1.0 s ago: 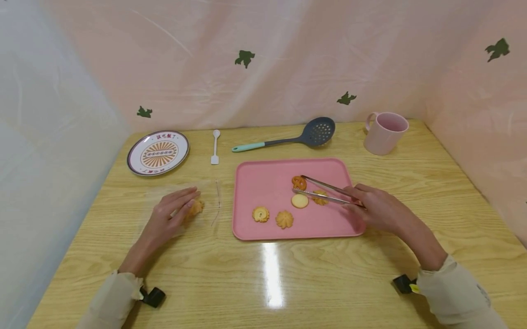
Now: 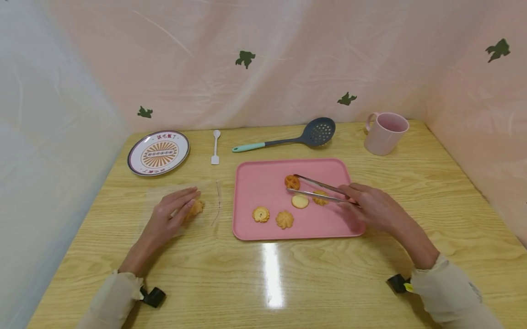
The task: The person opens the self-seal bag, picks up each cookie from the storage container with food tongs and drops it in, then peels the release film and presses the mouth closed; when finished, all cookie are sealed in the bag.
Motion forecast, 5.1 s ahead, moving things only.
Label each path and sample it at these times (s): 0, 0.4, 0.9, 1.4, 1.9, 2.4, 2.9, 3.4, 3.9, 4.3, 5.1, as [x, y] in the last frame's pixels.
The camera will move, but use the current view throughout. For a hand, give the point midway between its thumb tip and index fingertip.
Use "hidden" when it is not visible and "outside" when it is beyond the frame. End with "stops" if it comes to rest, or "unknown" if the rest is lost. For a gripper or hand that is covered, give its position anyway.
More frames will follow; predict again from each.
metal food tongs: [325, 192] [314, 191] [299, 192] [280, 192] [264, 196] [247, 201] [234, 203] [225, 204] [223, 208] [229, 205] [264, 198]
dark orange cookie: [292, 183] [282, 184] [266, 185] [248, 187] [231, 193] [214, 200] [202, 204] [195, 207] [193, 210] [188, 220] [188, 220]
right hand: [340, 199] [329, 198] [314, 197] [295, 197] [279, 199] [262, 203] [248, 204] [238, 206] [235, 208] [241, 207] [278, 201]

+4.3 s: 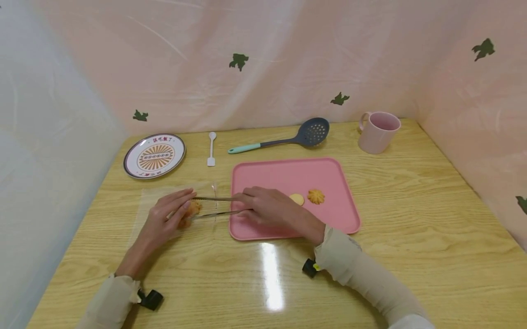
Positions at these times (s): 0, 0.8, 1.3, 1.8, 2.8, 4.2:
metal food tongs: [226, 206] [260, 198] [281, 194] [303, 195] [326, 205] [326, 203]
right hand: [237, 208] [274, 201] [297, 199] [318, 202] [344, 211] [345, 210]

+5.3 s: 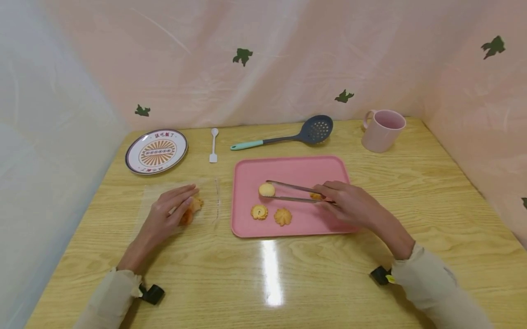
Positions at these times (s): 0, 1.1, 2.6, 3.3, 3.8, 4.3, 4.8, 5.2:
metal food tongs: [300, 194] [257, 199] [226, 199] [220, 202] [229, 201] [247, 198] [273, 194] [289, 193]
smooth pale round cookie: [267, 190] [225, 199] [195, 202] hidden hidden hidden hidden hidden
right hand: [316, 199] [274, 201] [238, 201] [234, 204] [242, 203] [260, 200] [290, 197] [305, 198]

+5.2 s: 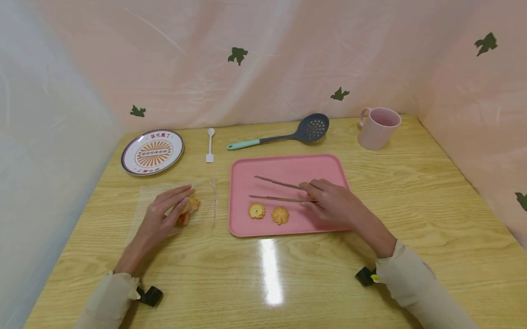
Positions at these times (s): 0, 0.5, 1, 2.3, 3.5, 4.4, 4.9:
metal food tongs: [286, 192] [303, 191] [324, 194] [347, 204] [341, 201] [319, 193] [298, 192]
golden flower-shaped cookie: [315, 192] [315, 192] [315, 192] [315, 192] [309, 191] [285, 186] [265, 186]
right hand: [302, 196] [319, 198] [342, 203] [362, 214] [358, 211] [337, 201] [315, 197]

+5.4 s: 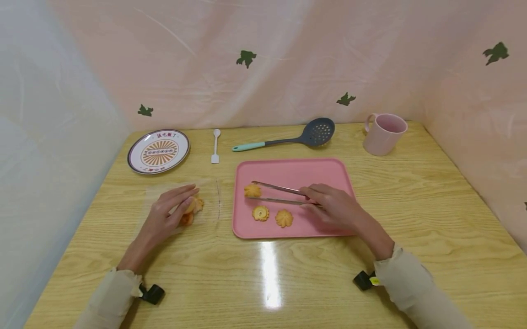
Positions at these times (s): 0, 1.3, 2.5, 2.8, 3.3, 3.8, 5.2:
metal food tongs: [284, 196] [245, 198] [222, 200] [222, 200] [230, 199] [247, 199] [292, 213]
golden flower-shaped cookie: [253, 191] [214, 197] [193, 202] hidden hidden hidden hidden
right hand: [303, 200] [262, 199] [234, 202] [234, 202] [245, 201] [262, 200] [307, 216]

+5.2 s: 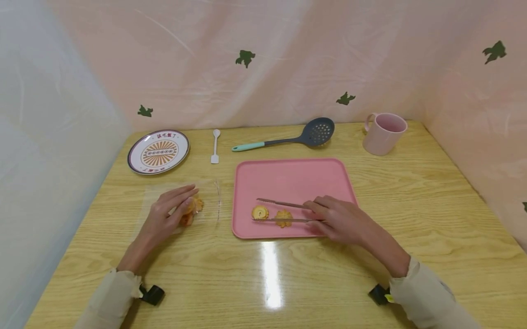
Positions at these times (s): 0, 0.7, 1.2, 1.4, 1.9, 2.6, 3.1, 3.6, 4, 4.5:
metal food tongs: [291, 213] [295, 216] [295, 215] [295, 215] [293, 211] [279, 204] [264, 201] [249, 200] [238, 199] [230, 200]
yellow ridged ring cookie: [260, 213] [260, 213] [260, 213] [260, 213] [258, 209] [245, 203] [230, 201] [216, 199] [206, 199] [198, 197]
right hand: [307, 216] [310, 220] [310, 219] [310, 218] [310, 213] [296, 206] [281, 204] [266, 202] [255, 200] [244, 202]

